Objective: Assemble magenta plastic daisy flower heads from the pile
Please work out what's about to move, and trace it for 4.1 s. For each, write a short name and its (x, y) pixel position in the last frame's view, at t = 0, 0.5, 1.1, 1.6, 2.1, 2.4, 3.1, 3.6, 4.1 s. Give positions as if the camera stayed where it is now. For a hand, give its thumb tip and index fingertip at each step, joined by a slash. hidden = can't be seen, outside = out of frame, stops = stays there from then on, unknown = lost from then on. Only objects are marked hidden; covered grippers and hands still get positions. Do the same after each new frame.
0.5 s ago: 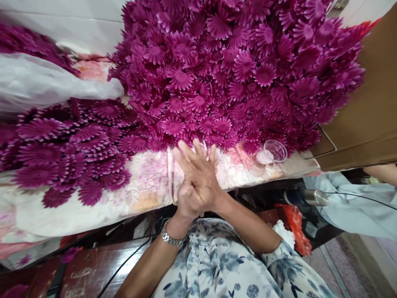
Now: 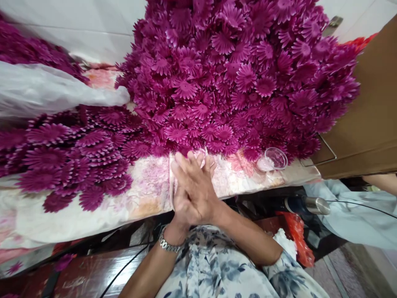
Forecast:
stack of magenta daisy petal layers: hidden hidden (196, 178) (189, 181) (212, 173) (205, 175) (204, 175) (188, 179) (170, 199)
right hand: (171, 203)/(170, 164) (159, 200)/(161, 163) (200, 182)/(199, 172) (246, 168)/(250, 156) (263, 164)/(265, 167) (273, 166)/(273, 161) (209, 172)/(210, 161) (195, 187)/(193, 190) (182, 188)/(176, 167)

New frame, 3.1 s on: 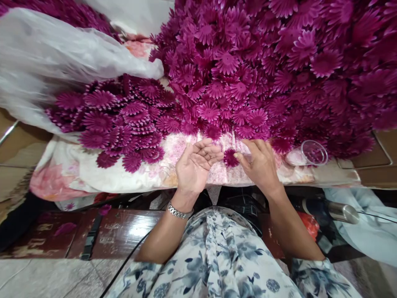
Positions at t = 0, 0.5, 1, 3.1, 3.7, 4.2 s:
stack of magenta daisy petal layers: (231, 157) (219, 157) (204, 171) hidden (219, 161) (218, 161)
left hand: (191, 141)/(212, 142) (203, 145)/(217, 148) (189, 143)/(206, 158) (217, 153)/(227, 158) (209, 152)/(209, 143) (216, 164)/(217, 147)
right hand: (237, 154)/(239, 145) (227, 165)/(224, 167) (220, 162)/(214, 141) (208, 176)/(209, 129) (224, 163)/(221, 157) (227, 172)/(224, 165)

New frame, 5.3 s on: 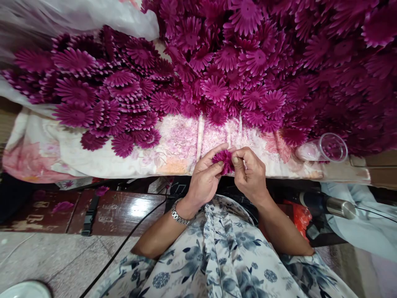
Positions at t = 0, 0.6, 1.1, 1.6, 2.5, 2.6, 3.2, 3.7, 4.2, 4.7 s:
right hand: (236, 158)/(232, 163) (207, 182)/(211, 132) (220, 169)/(225, 111) (242, 162)/(237, 94) (209, 169)/(214, 101) (216, 154)/(221, 96) (215, 168)/(222, 145) (226, 163)/(230, 150) (232, 159)/(229, 160) (231, 159)/(227, 154)

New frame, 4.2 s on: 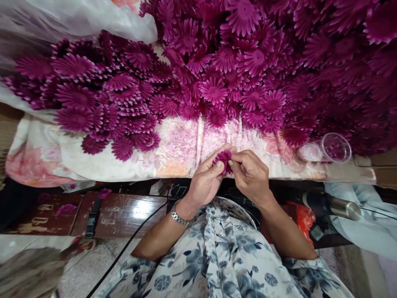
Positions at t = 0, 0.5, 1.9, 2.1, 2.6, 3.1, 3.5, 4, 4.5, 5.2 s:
stack of magenta daisy petal layers: (223, 160) (221, 163) (199, 153) (204, 158) (227, 171) (214, 170) (229, 176) (224, 180) (213, 174) (223, 166)
magenta daisy petal layer: hidden hidden (241, 161) (244, 161) (241, 167) (250, 160) (241, 170) (238, 175) (264, 142) hidden
left hand: (225, 160)/(231, 146) (218, 159)/(224, 147) (190, 148)/(196, 144) (196, 150)/(204, 149) (223, 167)/(236, 169) (203, 165)/(214, 164) (223, 168)/(234, 170) (223, 172)/(234, 172) (207, 166)/(215, 164) (219, 156)/(226, 147)
right hand: (232, 161)/(229, 163) (231, 162)/(227, 156) (244, 159)/(247, 163) (245, 159)/(250, 166) (239, 168)/(244, 168) (258, 155)/(255, 161) (241, 169)/(247, 174) (230, 179)/(240, 180) (274, 137)/(273, 140) (267, 147)/(261, 147)

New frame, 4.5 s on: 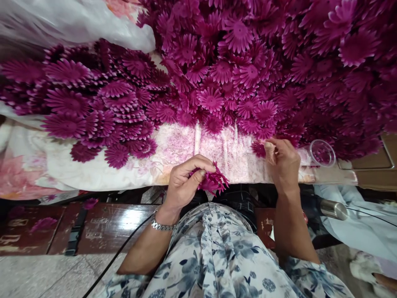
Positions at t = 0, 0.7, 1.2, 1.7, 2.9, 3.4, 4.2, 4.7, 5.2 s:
stack of magenta daisy petal layers: (213, 180) (221, 171) (219, 163) (202, 169) (217, 167) (219, 165) (219, 168) (220, 171) (221, 164)
magenta daisy petal layer: hidden (252, 160) (250, 158) (226, 161) (269, 144) hidden hidden hidden hidden
left hand: (206, 172)/(215, 170) (218, 162)/(224, 154) (217, 152)/(217, 143) (193, 156)/(199, 151) (224, 165)/(218, 154) (229, 171)/(226, 155) (221, 165)/(221, 155) (222, 167)/(225, 159) (224, 164)/(226, 157)
right hand: (268, 144)/(268, 145) (262, 152)/(257, 153) (255, 155)/(255, 149) (228, 162)/(228, 157) (255, 148)/(262, 136) (226, 165)/(228, 167) (268, 142)/(275, 130) (226, 165)/(225, 168) (225, 167)/(227, 165)

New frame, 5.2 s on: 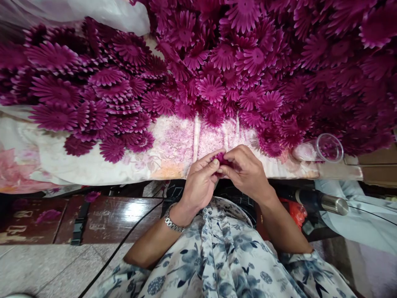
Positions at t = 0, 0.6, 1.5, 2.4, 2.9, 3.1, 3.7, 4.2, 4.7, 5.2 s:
stack of magenta daisy petal layers: (221, 160) (225, 167) (216, 160) (216, 161) (218, 164) (220, 164) (218, 160) (219, 162) stops
left hand: (225, 160)/(226, 152) (225, 165)/(226, 152) (214, 157)/(216, 148) (219, 159)/(219, 150) (222, 161)/(223, 151) (222, 160)/(220, 150) (221, 158)/(222, 150) (219, 159)/(219, 149) (219, 160)/(221, 151) (216, 159)/(218, 151)
right hand: (225, 163)/(227, 160) (233, 159)/(229, 166) (287, 125)/(288, 114) (263, 135)/(268, 126) (225, 159)/(223, 163) (236, 154)/(232, 160) (223, 159)/(223, 160) (257, 141)/(253, 142) (215, 164)/(217, 166) (241, 147)/(245, 135)

